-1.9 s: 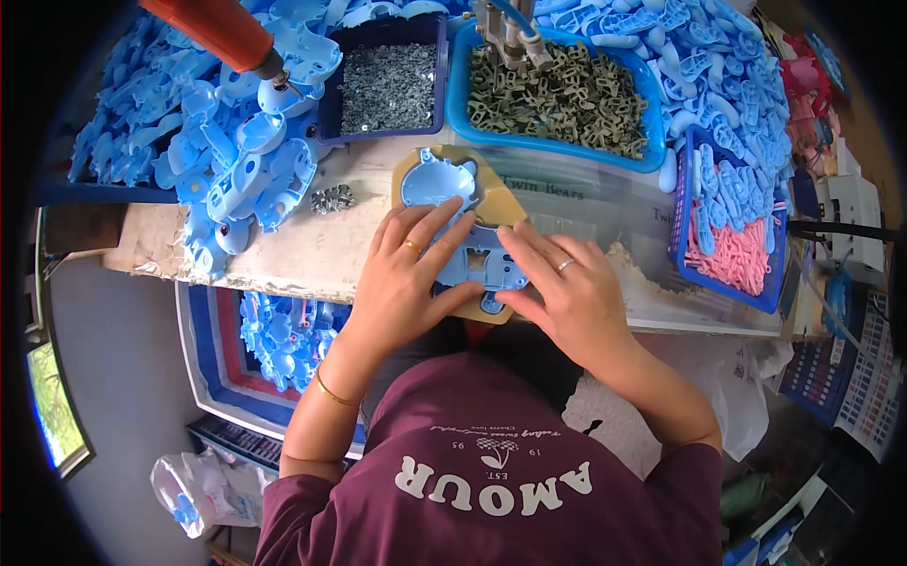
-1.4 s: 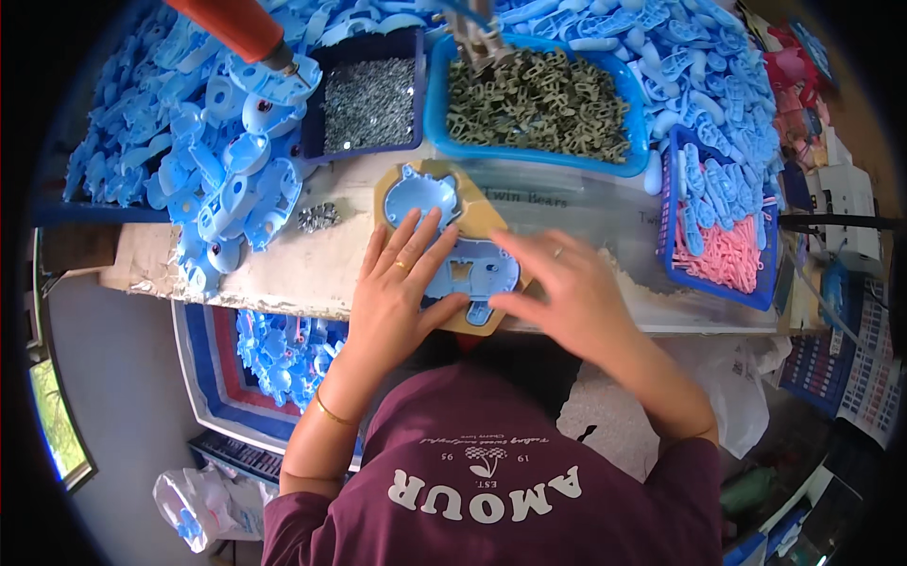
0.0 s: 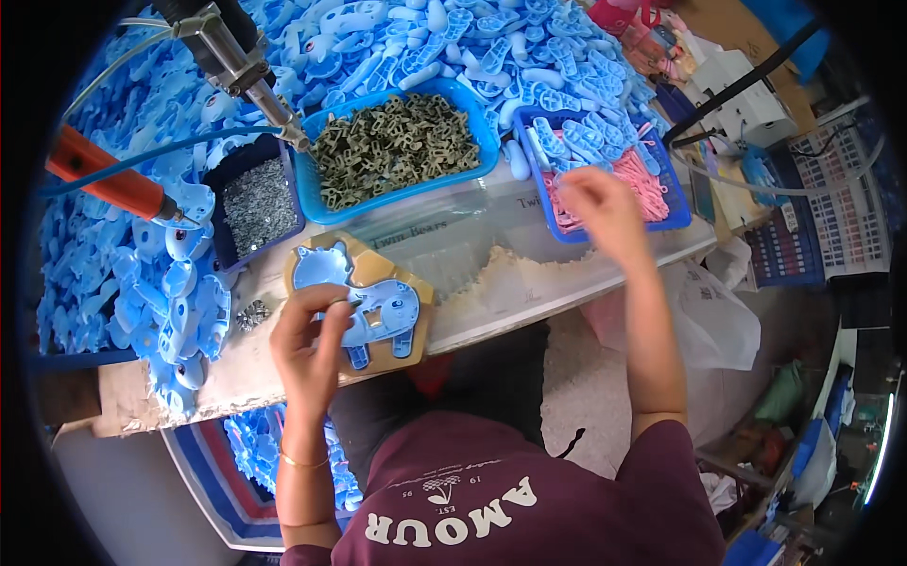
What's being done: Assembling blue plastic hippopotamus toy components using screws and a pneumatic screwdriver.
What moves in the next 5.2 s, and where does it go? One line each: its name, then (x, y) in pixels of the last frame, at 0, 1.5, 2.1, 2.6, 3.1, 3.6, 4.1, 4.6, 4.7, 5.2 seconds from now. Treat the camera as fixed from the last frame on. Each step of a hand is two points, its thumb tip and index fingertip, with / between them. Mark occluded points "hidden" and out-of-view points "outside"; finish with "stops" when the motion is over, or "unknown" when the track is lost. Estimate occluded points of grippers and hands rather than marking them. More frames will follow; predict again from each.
pink plastic lever: (561, 181) (377, 296) (377, 298) (371, 316) (366, 314) (370, 309) (371, 307) (345, 323) stops
olive plastic linkage piece: (349, 301) (346, 301) (352, 310) (354, 320) (348, 314) stops
orange electric screwdriver: (108, 175) (108, 175) (108, 175) (108, 175) hidden hidden hidden (142, 187) (150, 212) (247, 122)
left hand: (343, 304)/(341, 294) (339, 291)/(349, 298) (345, 297)/(351, 295) (339, 298)/(350, 296) (321, 324)/(319, 310) (364, 351)/(356, 321) (367, 351)/(357, 320) (299, 305)/(294, 294) (269, 283)/(267, 279) (299, 196)/(298, 190)
right hand: (567, 194)/(562, 185) (401, 294)/(402, 283) (406, 294)/(410, 287) (375, 324)/(375, 312) (369, 317)/(374, 308) (379, 310)/(379, 302) (401, 305)/(406, 300) (86, 243)/(90, 164) (82, 226)/(90, 154) (203, 207)/(207, 156)

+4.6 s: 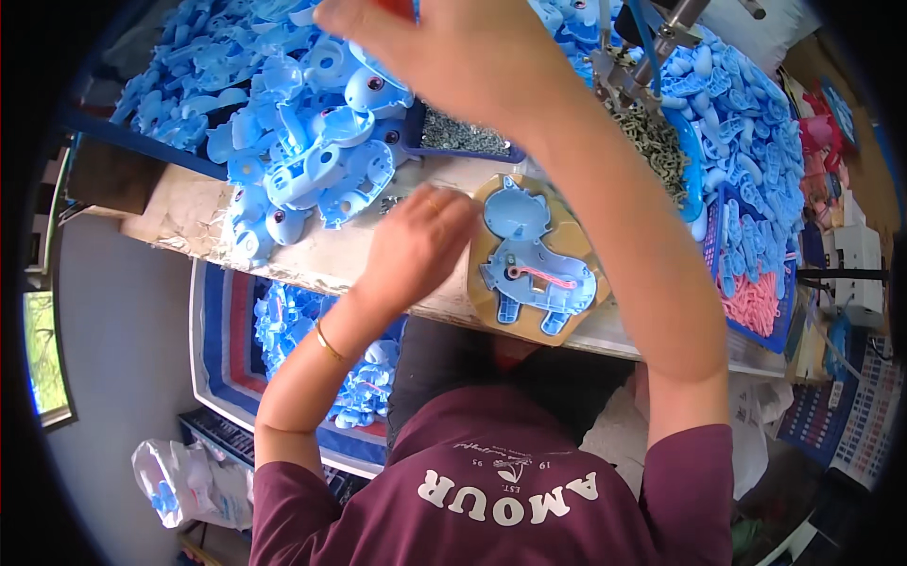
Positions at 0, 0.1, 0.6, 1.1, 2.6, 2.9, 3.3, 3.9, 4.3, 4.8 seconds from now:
orange electric screwdriver: (397, 8) (389, 39) (588, 46) (609, 52) (678, 180) (679, 188) (641, 174) (351, 58) stops
black and silver pneumatic screwdriver: (666, 40) (666, 40) (666, 40) (666, 40) (666, 40) (666, 40) (656, 29) (636, 9) (642, 132) (621, 165)
left hand: (473, 229)/(477, 217) (448, 190)/(449, 185) (496, 127)/(496, 121) (487, 128)/(478, 122) (550, 312)/(556, 274) (549, 311)/(550, 278) (550, 309)/(551, 276) (490, 293)/(498, 274) (504, 315)/(517, 286) (510, 309)/(522, 281)
right hand: outside outside (520, 82)/(533, 39) (552, 96)/(544, 59) (600, 215)/(590, 184) (592, 222)/(593, 202) (572, 207)/(590, 184) unknown

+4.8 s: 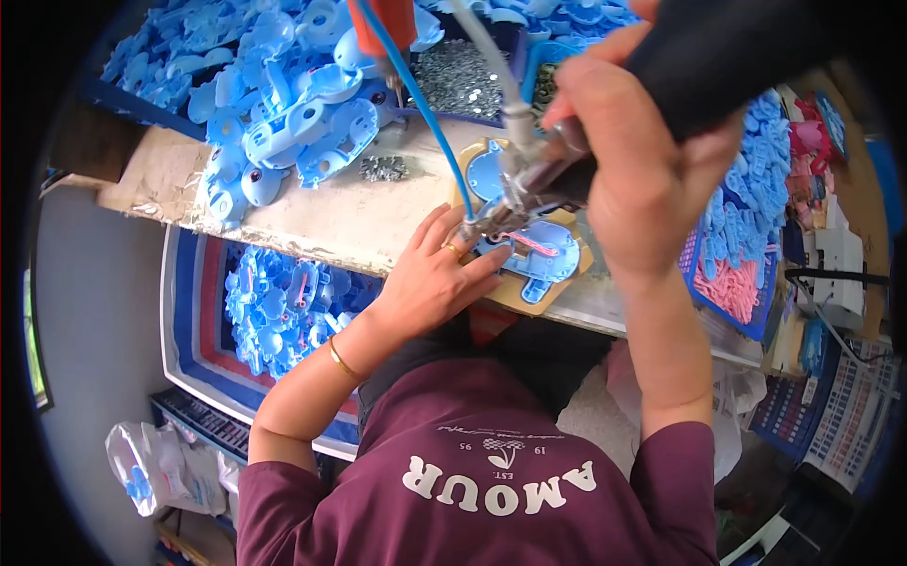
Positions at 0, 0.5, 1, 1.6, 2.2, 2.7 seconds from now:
blue hippo body shell: (519, 229) (440, 290) hidden hidden hidden hidden
pink plastic lever: (529, 243) (445, 298) hidden hidden hidden hidden
black and silver pneumatic screwdriver: (624, 120) (662, 7) stops
blue plastic hippo leg: hidden hidden hidden (609, 274) (570, 276) (546, 264)
left hand: (489, 280)/(502, 251) (370, 324)/(374, 307) (367, 310)/(374, 255) (556, 315)/(592, 294) (530, 316)/(557, 293) (523, 310)/(547, 285)
right hand: (574, 42)/outside (731, 26)/(712, 3) (728, 181)/(740, 160) (620, 257)/(601, 261) (716, 149)/(715, 124) (669, 134)/(675, 111)

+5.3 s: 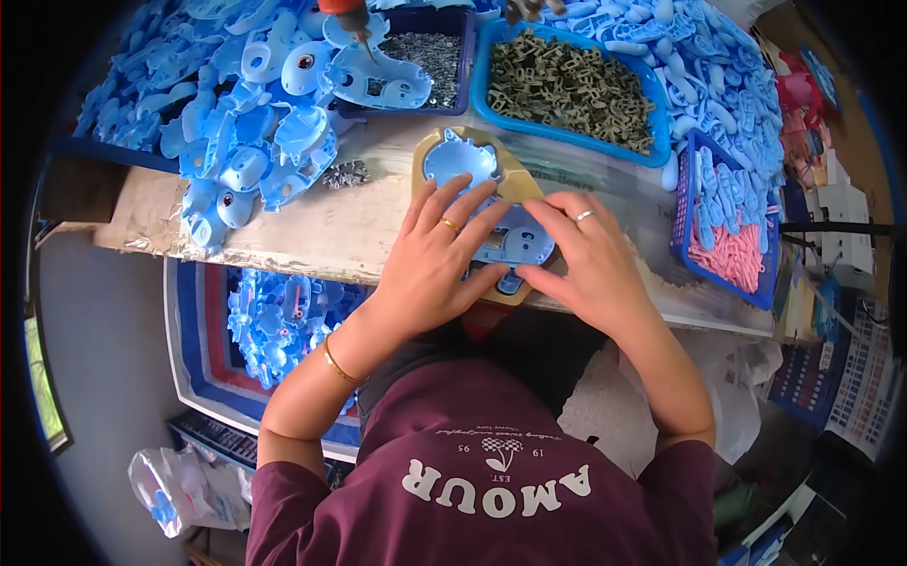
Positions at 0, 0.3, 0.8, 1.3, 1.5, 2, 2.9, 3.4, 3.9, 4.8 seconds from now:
olive plastic linkage piece: hidden hidden hidden hidden hidden (608, 105) (556, 208) (539, 217) (513, 225) (493, 237)
pink plastic lever: hidden hidden hidden hidden hidden hidden hidden (672, 202) (529, 231) (513, 245)
left hand: (493, 265)/(505, 203) (499, 270)/(504, 209) (498, 269)/(511, 209) (500, 269)/(517, 209) (494, 268)/(511, 210) (498, 268)/(511, 211) (498, 205)/(510, 183) (496, 195)/(505, 203) (505, 206)/(505, 215) (487, 210)/(493, 224)
right hand: (527, 271)/(531, 204) (527, 274)/(530, 210) (529, 273)/(531, 212) (527, 274)/(530, 213) (555, 234)/(556, 200) (600, 112)/(598, 106) (733, 251)/(730, 239) (683, 218)/(678, 205) (536, 241)/(539, 225) (522, 253)/(527, 238)

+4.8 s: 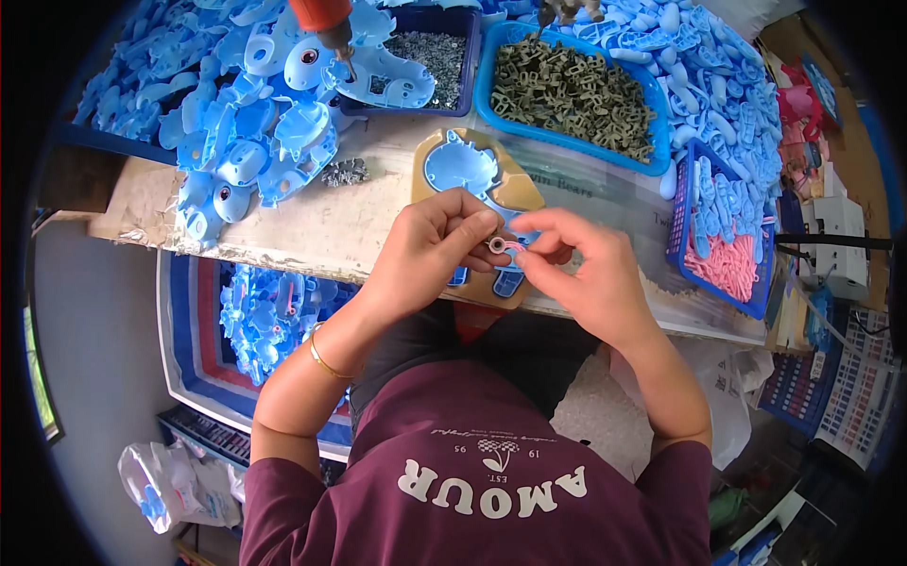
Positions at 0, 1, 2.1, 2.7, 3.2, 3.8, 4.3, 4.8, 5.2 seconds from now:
orange electric screwdriver: (322, 14) (322, 14) (322, 14) (322, 14) (322, 14) outside outside (627, 40) (646, 61)
olive plastic linkage piece: (497, 241) (459, 223) (460, 228) hidden hidden (455, 223) stops
pink plastic lever: (513, 248) (474, 232) (491, 235) (489, 231) (503, 236) stops
left hand: (488, 212)/(494, 227) (434, 204)/(438, 191) (461, 264)/(459, 244) unknown
right hand: (522, 256)/(528, 241) (478, 236)/(481, 229) (507, 242)/(513, 236) (518, 245)/(525, 241) (341, 46)/outside outside (500, 4)/outside (522, 86)/(499, 39) (535, 107)/(516, 60)

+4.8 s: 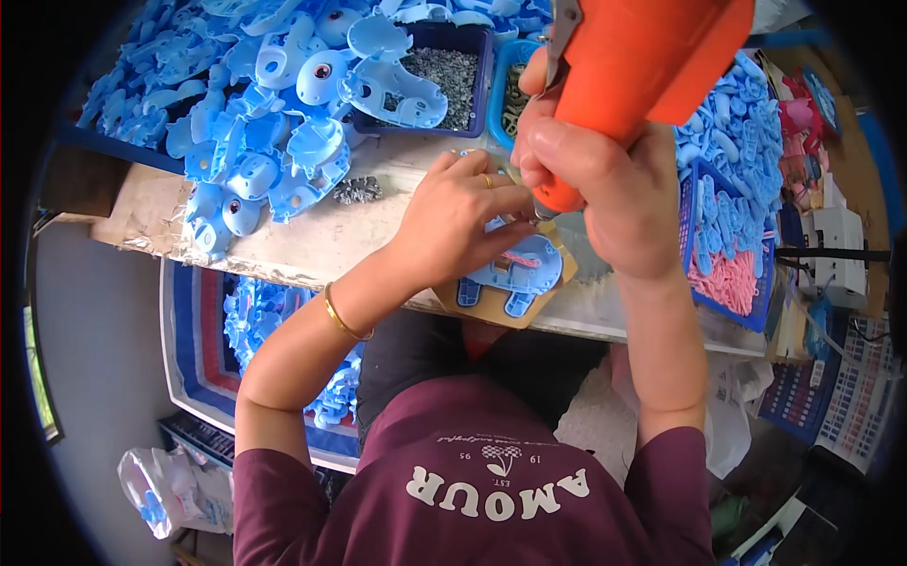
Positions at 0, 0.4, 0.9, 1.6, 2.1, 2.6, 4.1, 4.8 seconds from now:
orange electric screwdriver: (638, 71) (656, 94) (664, 127) (646, 153) (567, 95) (306, 49) stops
black and silver pneumatic screwdriver: (576, 72) (576, 72) (576, 72) (576, 72) (575, 37) (572, 7) outside outside
blue hippo body shell: (505, 243) (505, 243) (505, 243) (505, 243) (505, 243) (505, 243) (278, 351) hidden
pink plastic lever: (519, 259) (519, 259) (519, 259) (519, 259) (519, 259) (519, 259) (280, 361) hidden
blue plastic hippo leg: hidden hidden hidden hidden hidden hidden (717, 116) (585, 276)
left hand: (524, 229)/(522, 215) (532, 244)/(532, 227) (528, 278)/(539, 237) (521, 293)/(523, 257) (491, 272)/(493, 238) (474, 293)/(490, 258) (234, 376)/(227, 347) (555, 318)/(598, 290)
right hand: (544, 127)/(519, 73) (556, 149)/(536, 97) (551, 186)/(546, 148) (552, 198)/(553, 190) (527, 140)/(517, 67) unknown

